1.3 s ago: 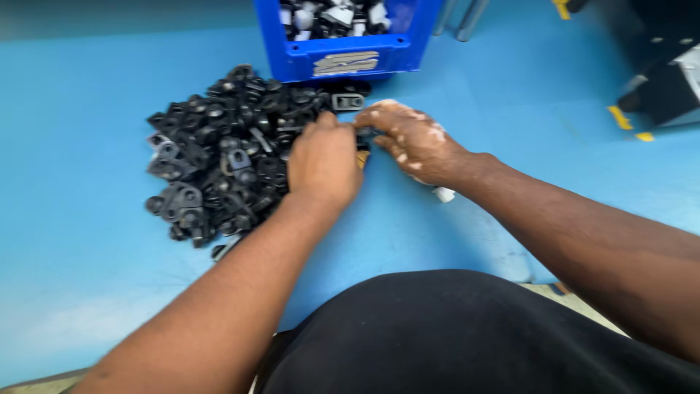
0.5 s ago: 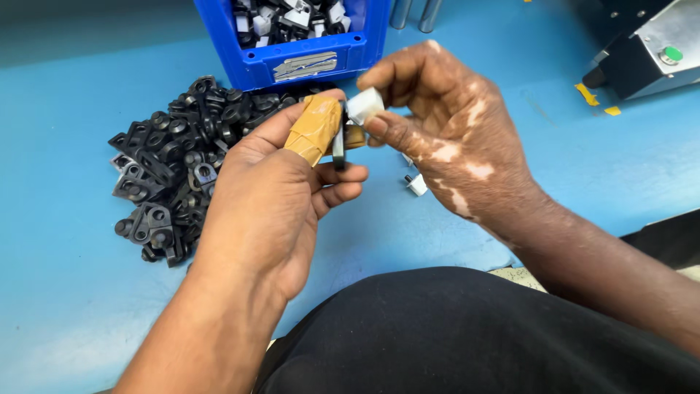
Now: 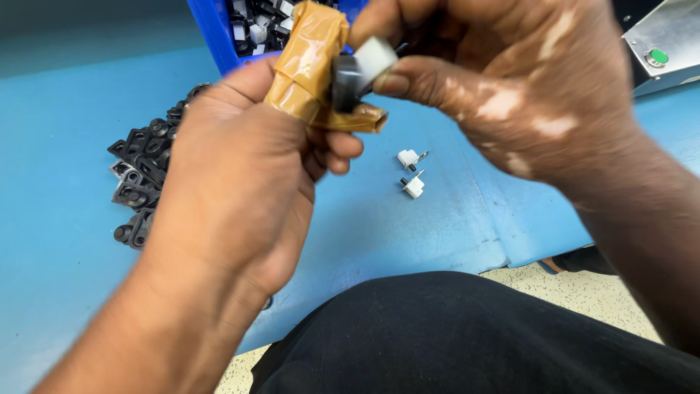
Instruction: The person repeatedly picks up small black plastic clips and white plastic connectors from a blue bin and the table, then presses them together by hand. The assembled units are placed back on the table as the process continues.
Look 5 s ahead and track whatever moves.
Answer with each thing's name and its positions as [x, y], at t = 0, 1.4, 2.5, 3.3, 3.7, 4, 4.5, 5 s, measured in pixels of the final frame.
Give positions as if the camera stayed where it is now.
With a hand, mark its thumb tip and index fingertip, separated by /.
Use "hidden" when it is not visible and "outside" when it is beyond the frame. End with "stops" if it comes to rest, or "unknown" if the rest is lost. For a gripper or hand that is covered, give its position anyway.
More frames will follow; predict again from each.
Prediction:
white plastic connector: [373, 59] [464, 23] hidden hidden hidden hidden hidden hidden
white plastic connector: [409, 159] [409, 159] [409, 159] [428, 167] [475, 119] [445, 90] hidden hidden
black plastic clip: [346, 83] [380, 42] hidden hidden hidden hidden hidden hidden
black plastic clip: hidden hidden hidden hidden [371, 158] [418, 118] [439, 82] [413, 98]
left hand: [321, 94]/[331, 92] [362, 24]/outside [280, 235]/[274, 194] [324, 140]/[333, 118] [384, 135]/[380, 131] [374, 108]/[391, 95] [390, 87]/[383, 50] [366, 106]/[368, 58]
right hand: [387, 76]/[385, 51] [415, 74]/[441, 43] [396, 80]/[406, 35] [434, 181]/[424, 162] [451, 137]/[447, 112] [443, 117]/[457, 75] [429, 18]/[429, 30] [436, 91]/[442, 41]

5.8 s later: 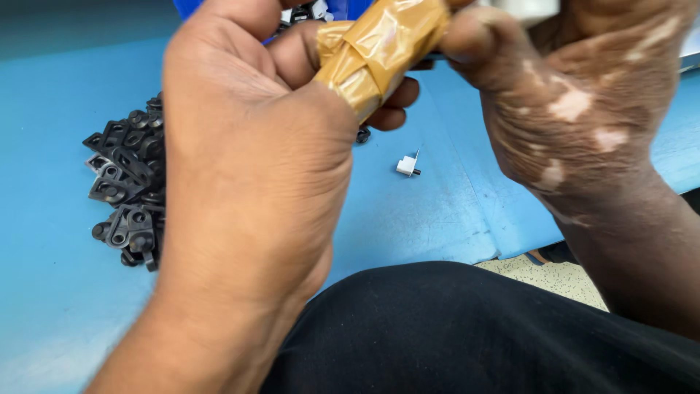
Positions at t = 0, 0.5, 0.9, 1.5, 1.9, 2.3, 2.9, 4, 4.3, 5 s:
white plastic connector: [525, 9] [471, 24] [459, 17] [439, 6] [409, 71] [379, 119] hidden hidden hidden hidden
white plastic connector: [407, 165] [407, 165] [407, 165] [407, 165] [407, 165] [407, 165] [421, 169] [437, 25] [420, 24] outside
black plastic clip: [433, 55] [408, 66] outside [398, 14] [410, 24] [362, 113] hidden hidden hidden hidden
black plastic clip: hidden hidden hidden hidden hidden hidden hidden [398, 67] [373, 27] [402, 64]
left hand: [404, 15]/outside [345, 63]/[378, 28] [336, 46]/outside [378, 9]/outside [365, 88]/[355, 34] [297, 92]/[311, 55] [308, 128]/[309, 111] [354, 63]/[378, 51] [340, 81]/[368, 51] outside
right hand: [475, 62]/[471, 6] [454, 33]/outside [469, 45]/outside [405, 40]/outside [390, 103]/[425, 45] [370, 122]/[378, 79] [418, 186]/[411, 164] [428, 59]/[441, 18] [425, 27]/outside [429, 40]/[451, 2]

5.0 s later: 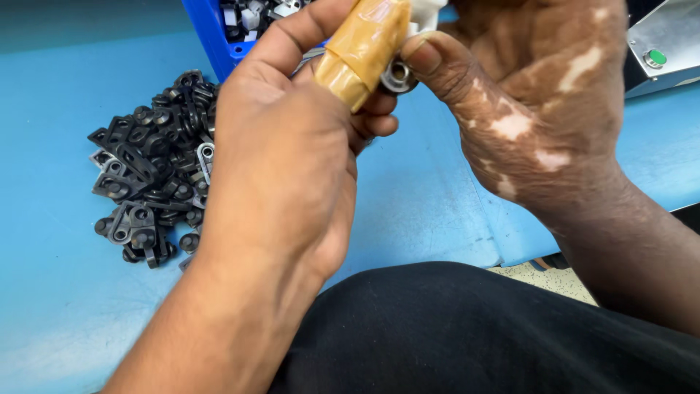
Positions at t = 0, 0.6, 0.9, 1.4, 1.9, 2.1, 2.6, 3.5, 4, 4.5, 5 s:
white plastic connector: [424, 13] outside outside [432, 28] [438, 31] [430, 27] hidden hidden hidden hidden hidden
white plastic connector: [335, 109] [335, 109] [335, 109] [335, 109] [335, 109] [335, 109] [335, 109] [425, 100] [418, 38] hidden hidden
black plastic clip: [398, 72] [411, 27] [403, 30] [390, 34] [392, 44] [392, 31] hidden hidden hidden hidden hidden
black plastic clip: [360, 130] [360, 130] [360, 130] [360, 130] [360, 130] [360, 130] [360, 130] [310, 78] [386, 94] [408, 67] [407, 51]
left hand: outside [361, 39]/outside outside [374, 27]/outside unknown
right hand: [424, 49]/[447, 13] [441, 8]/outside [424, 9]/[428, 12] [422, 73]/[438, 46] [411, 77]/[451, 46] [403, 85]/[433, 67] [383, 84]/[380, 60] [439, 94]/[424, 79] [414, 68]/[418, 27] [429, 63]/[447, 32] [433, 98]/[449, 48]

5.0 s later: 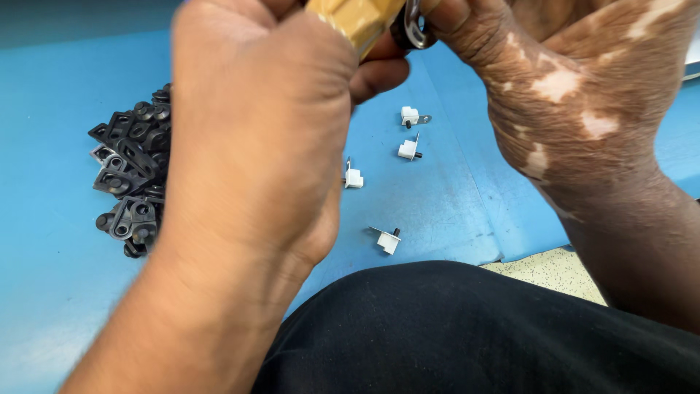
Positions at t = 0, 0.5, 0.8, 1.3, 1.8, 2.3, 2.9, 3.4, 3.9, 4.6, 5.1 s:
white plastic connector: [388, 242] [388, 242] [388, 242] [388, 242] [388, 242] [388, 242] [388, 242] [444, 123] hidden hidden hidden
black plastic clip: [407, 26] [417, 29] [428, 12] [411, 5] outside hidden hidden hidden hidden hidden hidden
black plastic clip: hidden hidden hidden hidden hidden hidden hidden [339, 105] [380, 86] [387, 58] [427, 65]
right hand: [436, 80]/[455, 26] [442, 84]/[465, 24] [447, 91]/[471, 26] [443, 101]/[471, 27] [430, 115]/[462, 30] [400, 136]/[428, 55] [372, 228]/[360, 204] [433, 132]/[433, 117] [413, 49]/outside [452, 34]/[451, 26] [424, 5]/[422, 20]

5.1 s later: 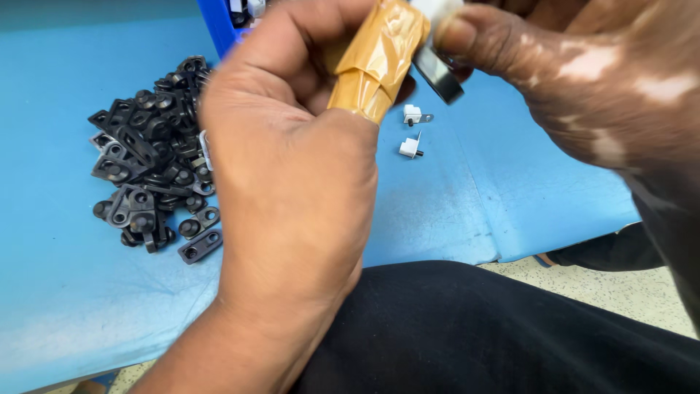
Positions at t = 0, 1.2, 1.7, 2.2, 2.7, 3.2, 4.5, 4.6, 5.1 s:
white plastic connector: [437, 13] [472, 25] [457, 18] [460, 18] hidden [449, 21] hidden hidden hidden
white plastic connector: [366, 170] [366, 170] [366, 170] [366, 170] [366, 170] [366, 170] [362, 180] [382, 160] [397, 105]
black plastic clip: [436, 71] [438, 71] [419, 60] [414, 46] [408, 31] [402, 17] hidden hidden hidden
black plastic clip: hidden hidden hidden hidden hidden hidden hidden [292, 202] [372, 128]
left hand: [379, 75]/[388, 14] [392, 81]/[398, 7] [367, 62]/[393, 20] unknown
right hand: [434, 17]/[432, 30] [457, 57]/[476, 33] [460, 52]/[467, 47] [478, 29]/[470, 45] [427, 23]/outside [431, 59]/outside [366, 188]/[359, 166] [384, 164]/[383, 160] [399, 129]/[401, 90]

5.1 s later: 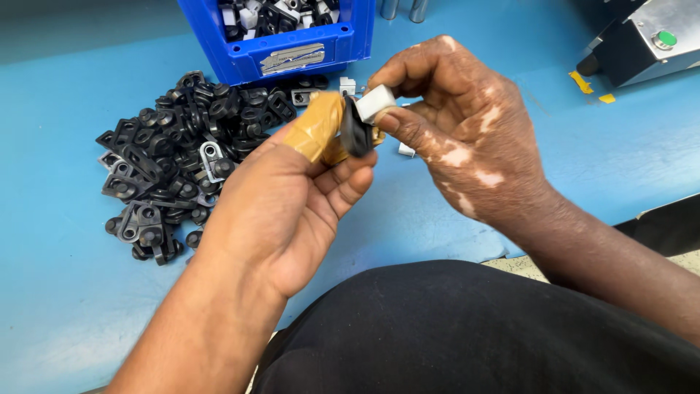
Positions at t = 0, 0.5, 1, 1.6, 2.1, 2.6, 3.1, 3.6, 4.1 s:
white plastic connector: [375, 103] [411, 20] [404, 35] outside outside outside [394, 183] hidden hidden
white plastic connector: [406, 149] [406, 149] [406, 149] [406, 149] [406, 149] [406, 149] [401, 155] [399, 157] [406, 106]
black plastic clip: [354, 127] [417, 90] [380, 97] [382, 25] [444, 4] [400, 122] [378, 180] hidden hidden
black plastic clip: [317, 174] [317, 174] [317, 174] [317, 174] [317, 174] [317, 174] [317, 174] [286, 160] [397, 150]
left hand: [317, 116]/[346, 118] [389, 63]/outside [374, 23]/outside unknown
right hand: [378, 127]/[378, 88] [424, 51]/[432, 40] [413, 87]/[424, 35] [403, 10]/[419, 15] outside [449, 37]/outside [397, 177]/[384, 127] [396, 168]/[390, 150] [388, 131]/[402, 98]

